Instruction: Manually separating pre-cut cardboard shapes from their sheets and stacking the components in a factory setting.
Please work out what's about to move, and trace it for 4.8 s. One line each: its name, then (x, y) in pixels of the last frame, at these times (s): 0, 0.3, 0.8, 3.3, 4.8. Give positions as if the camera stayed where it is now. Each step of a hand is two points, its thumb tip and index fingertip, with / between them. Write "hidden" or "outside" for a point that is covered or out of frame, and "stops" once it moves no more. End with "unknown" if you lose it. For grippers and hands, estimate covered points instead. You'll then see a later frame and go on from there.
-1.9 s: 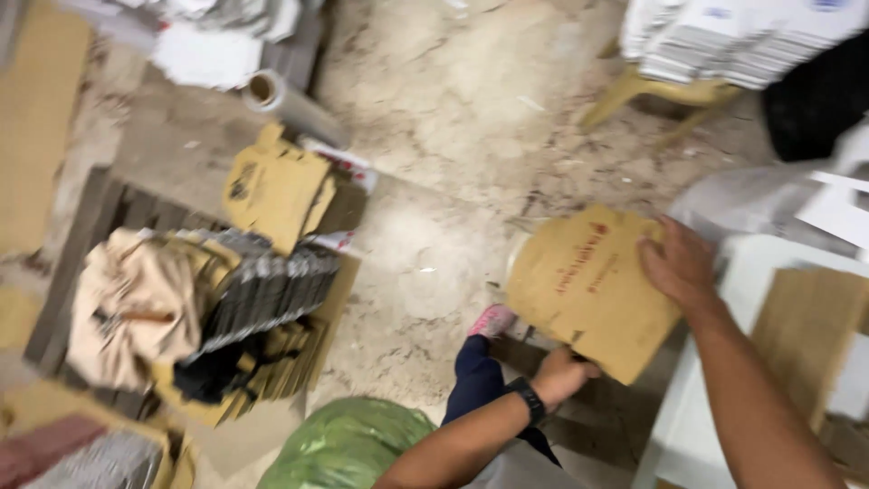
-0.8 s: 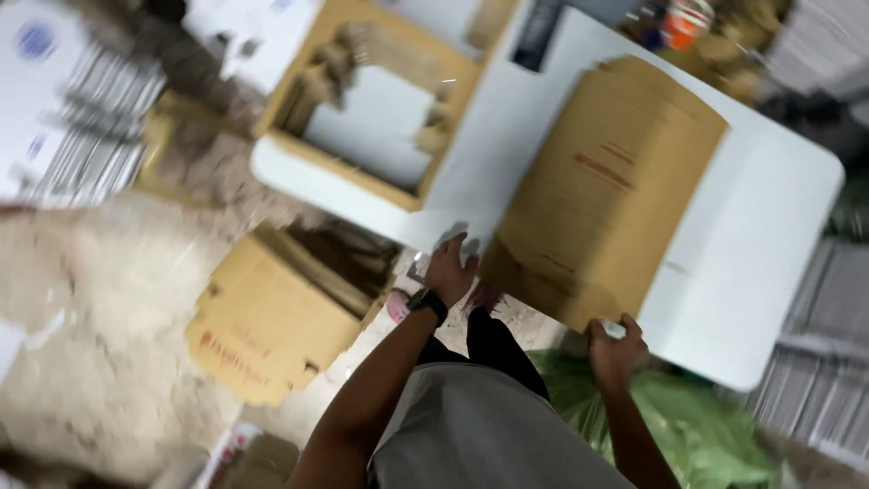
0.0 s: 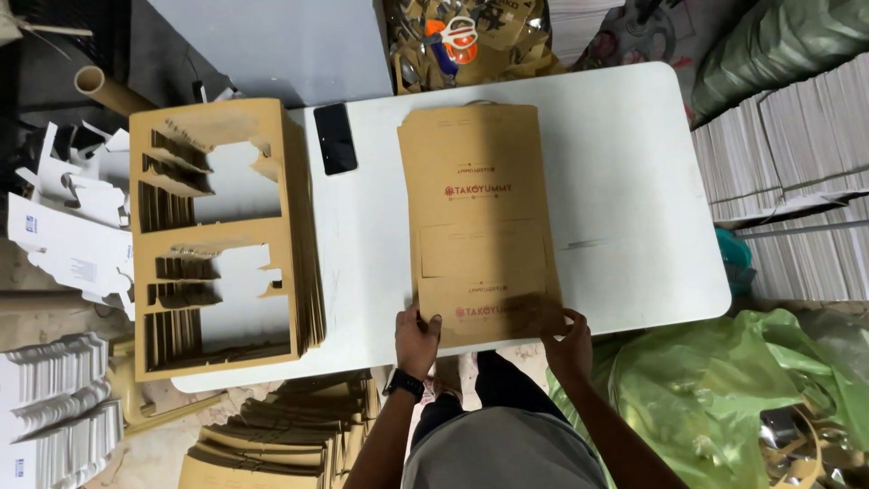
left hand: (436, 317)/(422, 304) (440, 318)/(417, 299) (442, 316)/(432, 304) (436, 345)/(420, 328) (430, 333)/(420, 333)

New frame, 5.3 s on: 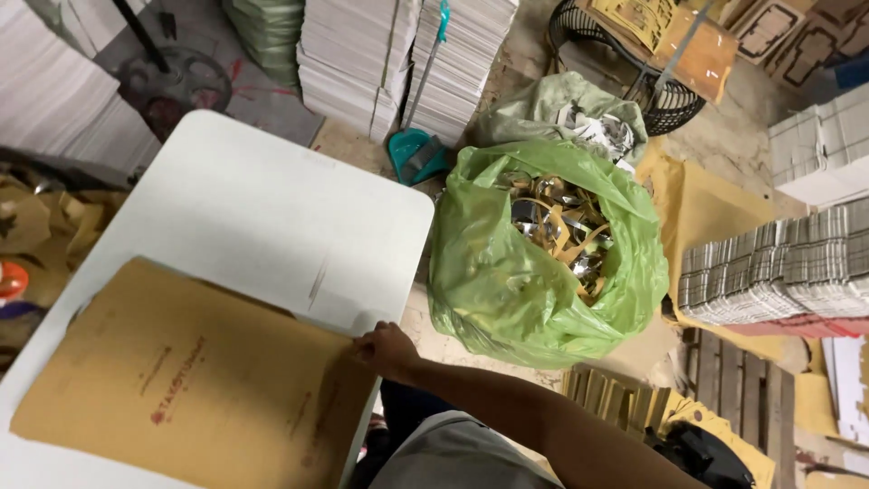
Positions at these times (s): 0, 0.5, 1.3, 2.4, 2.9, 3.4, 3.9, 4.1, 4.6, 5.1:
bunch of printed pre-cut cardboard sheets: (204, 387) (222, 400) (222, 393) (213, 397) (239, 405) (239, 405) (237, 409) (235, 407) (227, 392) (231, 387)
left hand: (398, 456)/(392, 447) (337, 323)/(326, 323) outside (254, 481)/(268, 486) outside/(301, 486) outside outside/(294, 486) outside (272, 472)/(278, 488) (298, 471)/outside
right hand: (362, 352)/(352, 351) (345, 357)/(347, 359) (323, 363)/(335, 350) (313, 375)/(314, 358) (342, 382)/(350, 364) (386, 408)/(334, 355) (323, 385)/(342, 363) (337, 380)/(352, 367) (325, 367)/(334, 347) (313, 376)/(330, 349)

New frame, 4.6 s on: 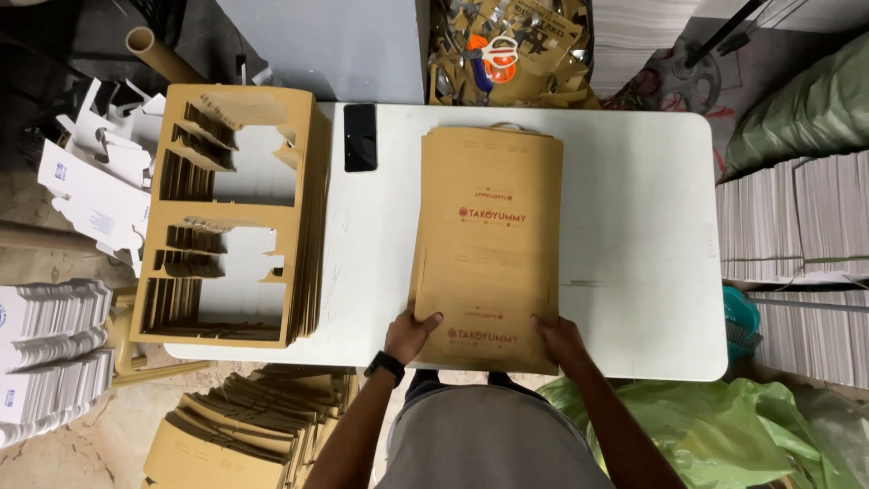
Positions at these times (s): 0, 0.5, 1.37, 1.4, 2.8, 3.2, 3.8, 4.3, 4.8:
left hand: (449, 310)/(427, 316) (438, 325)/(413, 320) (432, 313)/(425, 326) (429, 311)/(426, 328) (445, 323)/(441, 313) (438, 317)/(411, 304) (444, 310)/(450, 295) (455, 321)/(436, 304) (448, 335)/(431, 315)
right hand: (527, 320)/(538, 319) (521, 314)/(538, 317) (528, 315)/(533, 318) (532, 318)/(532, 319) (536, 316)/(530, 315) (537, 316)/(531, 316) (557, 311)/(543, 319) (532, 323)/(546, 314) (532, 338)/(541, 328)

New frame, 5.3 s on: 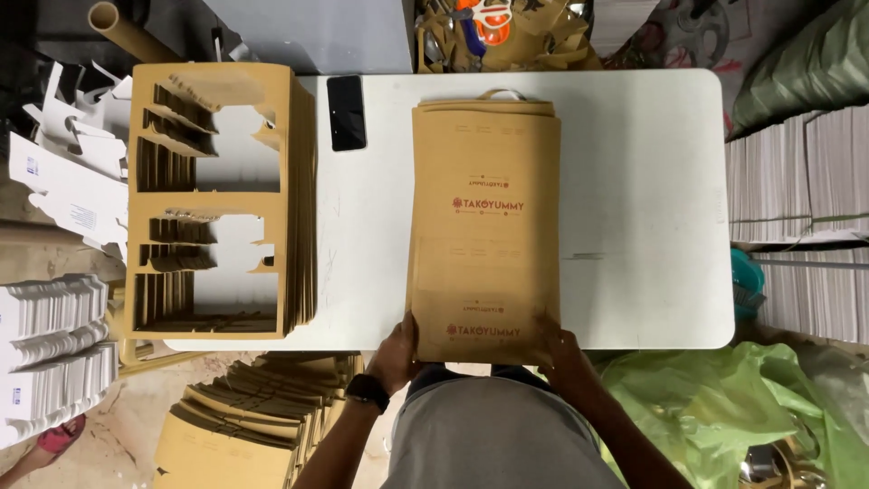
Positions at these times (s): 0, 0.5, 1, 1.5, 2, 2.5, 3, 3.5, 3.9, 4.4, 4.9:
left hand: (436, 359)/(416, 307) (430, 332)/(415, 324) (431, 327)/(421, 324) (446, 307)/(430, 314) (449, 321)/(433, 324) (456, 312)/(434, 321) (430, 281)/(418, 295) (433, 278)/(420, 300) (433, 281)/(413, 305) (433, 285)/(416, 305) (436, 292)/(428, 306)
right hand: (542, 368)/(537, 313) (544, 359)/(538, 315) (428, 327)/(452, 342) (443, 325)/(457, 335) (445, 325)/(452, 329) (447, 325)/(457, 331) (432, 271)/(448, 295) (433, 277)/(452, 296) (435, 280)/(452, 289) (445, 296)/(451, 302) (446, 304)/(451, 311)

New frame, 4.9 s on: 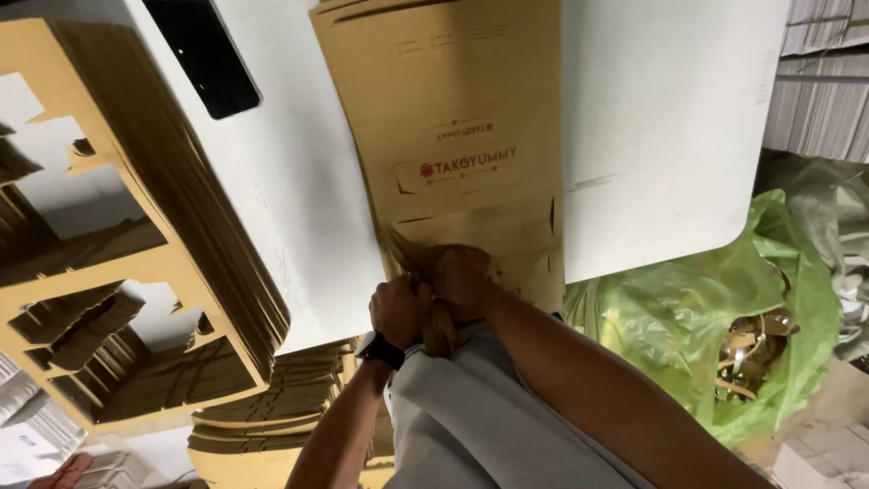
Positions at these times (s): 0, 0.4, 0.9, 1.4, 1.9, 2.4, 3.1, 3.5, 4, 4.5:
left hand: (422, 287)/(416, 298) (419, 274)/(397, 278) (419, 273)/(412, 283) (417, 285)/(400, 288) (431, 274)/(414, 285) (425, 272)/(424, 272) (384, 262)/(424, 278) (400, 287)/(421, 277) (438, 326)/(400, 289) (427, 327)/(391, 286)
right hand: (433, 279)/(441, 286) (425, 296)/(440, 289) (439, 283)/(446, 293) (429, 287)/(442, 291) (423, 255)/(429, 276) (446, 286)/(451, 290) (425, 286)/(432, 272) (442, 300)/(461, 291) (554, 282)/(561, 285) (536, 297)/(547, 290)

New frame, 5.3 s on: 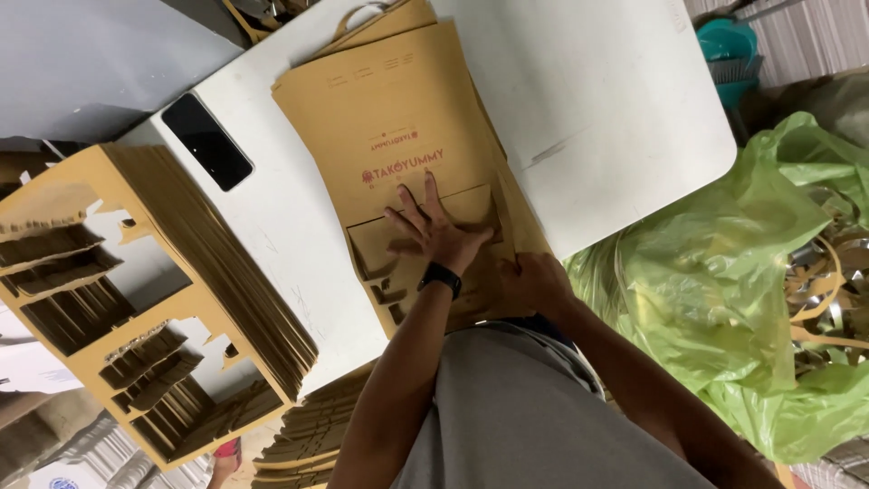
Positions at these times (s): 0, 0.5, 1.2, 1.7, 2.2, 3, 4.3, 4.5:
left hand: (497, 220)/(426, 174) (491, 218)/(426, 169) (483, 255)/(441, 199) (478, 263)/(463, 200) (486, 261)/(463, 195) (482, 248)/(435, 192) (486, 248)/(437, 195) (474, 230)/(432, 192)
right hand: (499, 264)/(520, 277) (491, 261)/(515, 274) (514, 269)/(521, 268) (495, 262)/(491, 270) (501, 260)/(499, 266) (478, 241)/(496, 240) (482, 239)/(507, 255) (469, 224)/(499, 244)

